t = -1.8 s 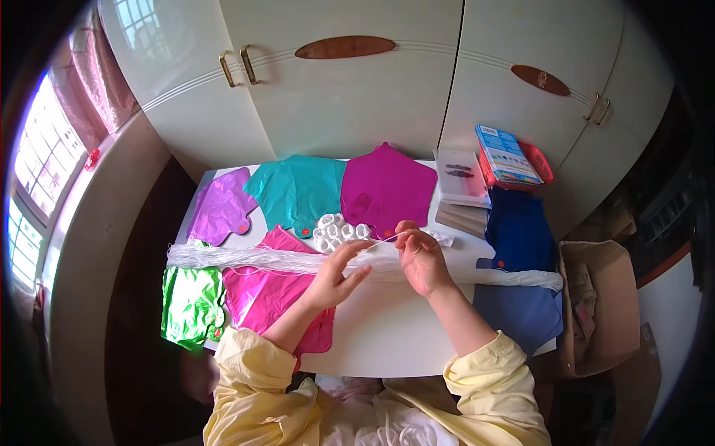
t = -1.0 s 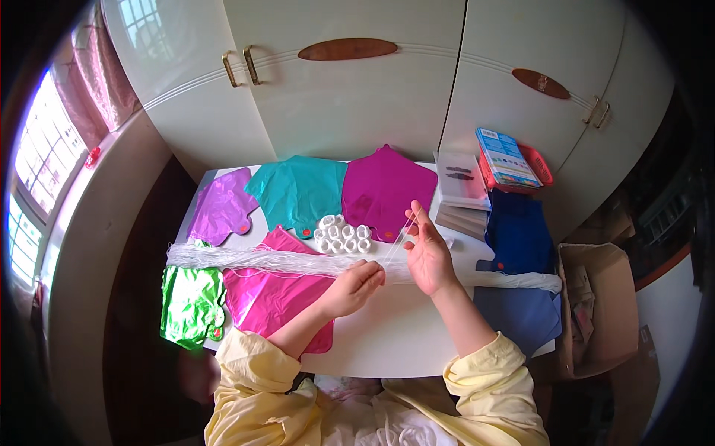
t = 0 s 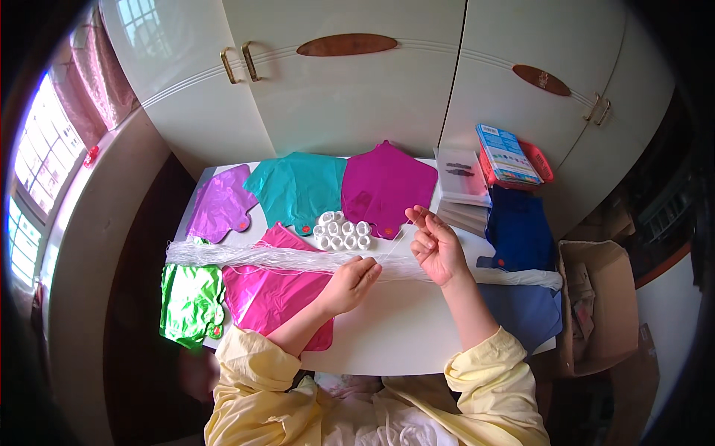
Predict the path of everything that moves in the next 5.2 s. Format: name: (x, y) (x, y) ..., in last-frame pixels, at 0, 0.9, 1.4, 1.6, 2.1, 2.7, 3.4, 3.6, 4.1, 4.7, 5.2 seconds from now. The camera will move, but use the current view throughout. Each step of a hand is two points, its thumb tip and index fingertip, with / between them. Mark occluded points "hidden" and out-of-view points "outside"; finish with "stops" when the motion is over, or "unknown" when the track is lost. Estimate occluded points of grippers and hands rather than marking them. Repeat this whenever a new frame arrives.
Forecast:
white ribbon strand: (399, 234) (399, 232) (397, 233) (395, 228) (381, 251) (381, 230) (389, 236) (408, 215) (390, 246) (393, 251) (381, 252)
left hand: (379, 268)/(369, 276) (372, 263)/(363, 273) (368, 260)/(361, 272) (369, 261)/(362, 272) (351, 252)/(352, 249) (367, 268)/(368, 267) (361, 260)/(359, 260) (358, 258)/(358, 260) (347, 248)/(348, 251) (362, 261)/(355, 263) (343, 248)/(342, 249)
right hand: (431, 217)/(419, 205) (433, 214)/(428, 214) (436, 217)/(429, 215) (423, 222)/(414, 210) (393, 255)/(390, 255) (391, 250)/(386, 211) (423, 237)/(403, 229) (429, 223)/(429, 191) (412, 253)/(397, 247) (407, 239)/(406, 254) (395, 249)/(391, 242)

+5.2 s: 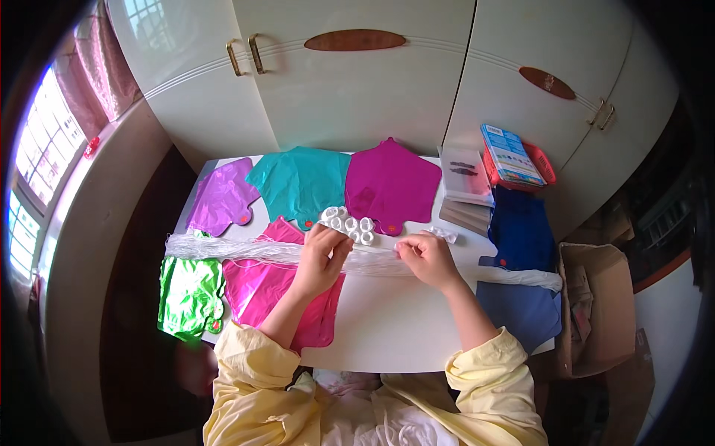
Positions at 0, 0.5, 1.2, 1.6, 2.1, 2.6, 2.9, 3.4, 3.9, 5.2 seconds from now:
white ribbon strand: (389, 249) (414, 207) (406, 214) (396, 258) (420, 204) (400, 281) (408, 223) (409, 225) (406, 232) (384, 257)
left hand: (351, 245)/(349, 245) (367, 260)/(365, 257) (367, 260)/(363, 259) (365, 255)/(358, 256) (362, 257)/(357, 267) (357, 251)/(354, 253) (351, 245)/(352, 250) (326, 239)/(332, 247) (337, 234)/(339, 223) (367, 255)/(366, 252)
right hand: (403, 246)/(399, 239) (428, 228)/(417, 196) (423, 231)/(403, 211) (402, 245)/(402, 265) (427, 225)/(417, 201) (407, 263)/(404, 284) (423, 229)/(406, 220) (416, 230)/(408, 225) (415, 233)/(402, 236) (396, 261)/(377, 257)

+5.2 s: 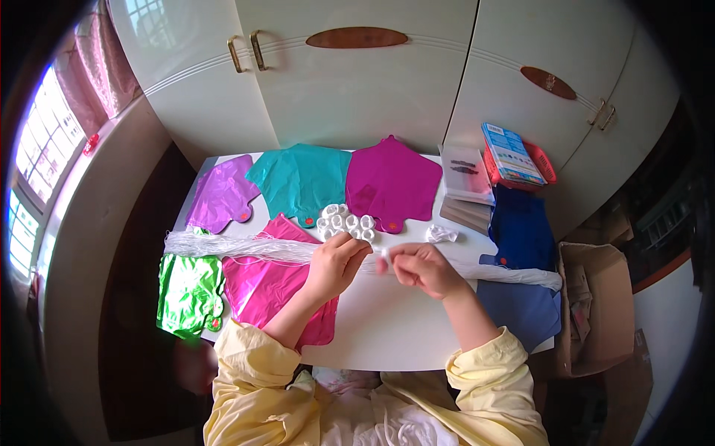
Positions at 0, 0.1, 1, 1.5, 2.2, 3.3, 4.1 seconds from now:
white ribbon strand: (385, 254) (392, 228) (378, 262) (378, 269) (384, 240) (391, 224) (397, 224)
left hand: (368, 252)/(368, 249) (371, 259)/(372, 257) (368, 252)/(366, 251) (367, 258)/(368, 255) (370, 259)/(368, 258) (371, 261)/(373, 262) (375, 262)/(374, 265)
right hand: (397, 258)/(379, 254) (404, 246)/(384, 234) (385, 263)/(374, 266) (381, 269)/(373, 272) (400, 254)/(377, 237) (399, 249)/(386, 220) (405, 239)/(391, 220)

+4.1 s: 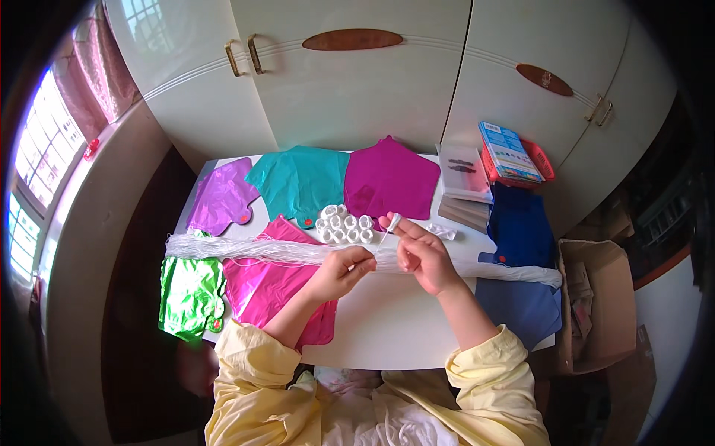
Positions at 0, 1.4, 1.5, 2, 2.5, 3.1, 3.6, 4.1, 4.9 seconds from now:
white ribbon strand: (393, 223) (387, 226) (374, 253) (396, 223) (387, 270) (370, 257) (384, 229) (386, 227) (383, 256)
left hand: (373, 262)/(372, 265) (373, 267)/(374, 269) (360, 253)/(363, 260) (369, 260)/(370, 261) (365, 256)/(364, 255) (359, 252)/(358, 251) (371, 267)/(373, 265) (369, 266)/(370, 265) (358, 253)/(359, 251)
right hand: (402, 238)/(387, 219) (392, 249)/(382, 232) (386, 255)/(380, 251) (407, 240)/(392, 218) (392, 263)/(383, 270) (378, 260)/(370, 257) (391, 247)/(377, 233) (399, 252)/(378, 239) (398, 269)/(375, 259)

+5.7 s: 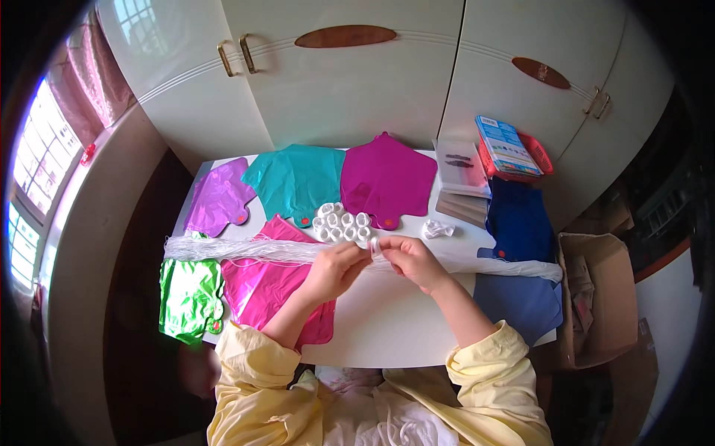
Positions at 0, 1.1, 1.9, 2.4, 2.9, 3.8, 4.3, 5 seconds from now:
white ribbon strand: (374, 248) (371, 245) (371, 254) (370, 265) (373, 265) (373, 240) (364, 234) (364, 235)
left hand: (368, 262)/(367, 259) (370, 260)/(366, 259) (365, 254)/(369, 239) (365, 271)/(365, 264) (371, 273)/(370, 264) (366, 253)/(359, 241) (357, 247)/(356, 234) (356, 247)/(357, 234)
right hand: (383, 253)/(371, 249) (374, 257)/(366, 247) (375, 256)/(368, 260) (375, 270)/(370, 271) (377, 265)/(373, 268) (382, 247)/(367, 239) (370, 257)/(361, 230) (371, 260)/(361, 237)

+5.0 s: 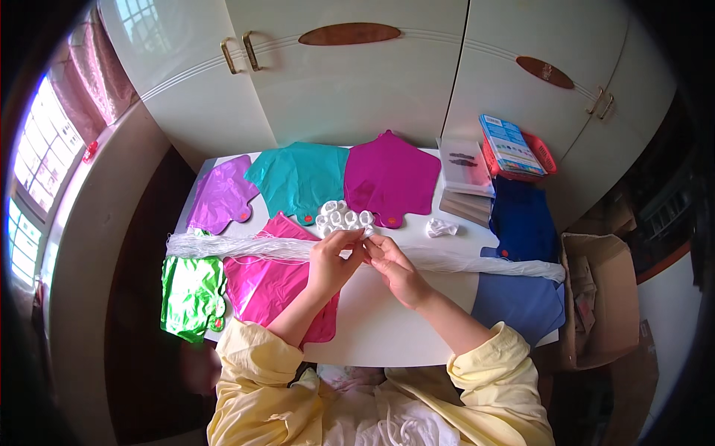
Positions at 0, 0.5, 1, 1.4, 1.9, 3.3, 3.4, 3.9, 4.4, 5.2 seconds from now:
white ribbon strand: (368, 233) (367, 246) (377, 243) (371, 252) (364, 248) (352, 212) (353, 209) (348, 206) (350, 213) (350, 213)
left hand: (359, 245)/(360, 232) (361, 246)/(363, 237) (355, 243)/(354, 240) (364, 256)/(361, 253) (366, 262)/(363, 250) (318, 214)/(317, 213) (322, 214)/(321, 213) (324, 216)/(323, 213) (332, 224)/(332, 219) (351, 255)/(355, 246)
right hand: (374, 259)/(364, 235) (369, 263)/(370, 248) (377, 252)/(378, 233) (373, 255)/(373, 243) (378, 263)/(364, 255) (356, 207)/(356, 205) (355, 205)/(355, 202) (351, 204)/(351, 205) (358, 200)/(356, 198) (391, 247)/(388, 244)

